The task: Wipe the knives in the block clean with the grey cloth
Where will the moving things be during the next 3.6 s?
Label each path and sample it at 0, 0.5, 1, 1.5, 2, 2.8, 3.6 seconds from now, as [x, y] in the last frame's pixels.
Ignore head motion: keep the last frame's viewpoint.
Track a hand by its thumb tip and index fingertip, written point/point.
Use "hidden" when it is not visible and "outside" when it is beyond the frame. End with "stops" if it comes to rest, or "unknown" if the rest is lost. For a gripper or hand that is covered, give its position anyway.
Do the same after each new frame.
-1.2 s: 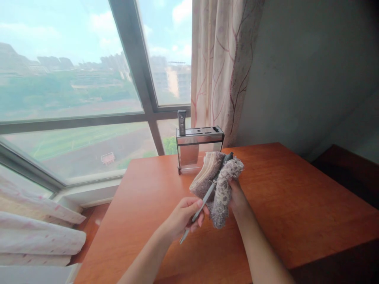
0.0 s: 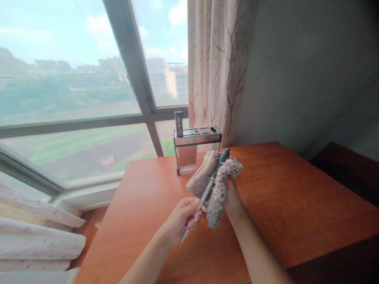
grey fluffy cloth: [217, 188] [201, 191] [204, 201] [194, 196] [196, 199] [203, 208] [198, 210]
honing steel with dark handle: [211, 181] [202, 163] [210, 168] [203, 168] [207, 170] [206, 164] [187, 149]
left hand: [200, 200]/[205, 211] [195, 194]/[195, 198] [197, 197]/[197, 215] [196, 196]/[196, 196] [194, 202]/[197, 205] [206, 159]/[205, 153] [188, 129]/[186, 130]
right hand: [224, 172]/[216, 172] [207, 183]/[203, 177] [209, 184]/[205, 184] [197, 193]/[195, 182] [194, 192]/[193, 184] [206, 181]/[200, 176] [195, 193]/[192, 188]

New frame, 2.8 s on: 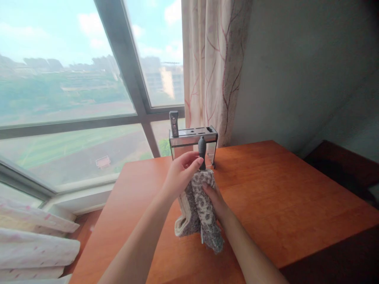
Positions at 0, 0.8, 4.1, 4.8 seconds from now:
grey fluffy cloth: [200, 210] [194, 212] [197, 202] [197, 201]
honing steel with dark handle: [203, 165] [182, 150] hidden [185, 88]
left hand: [202, 160]/[201, 153] [183, 129]/[181, 130] unknown
right hand: [203, 182]/[196, 177] [191, 194]/[188, 189] [197, 180]/[195, 182] [196, 181]/[195, 182]

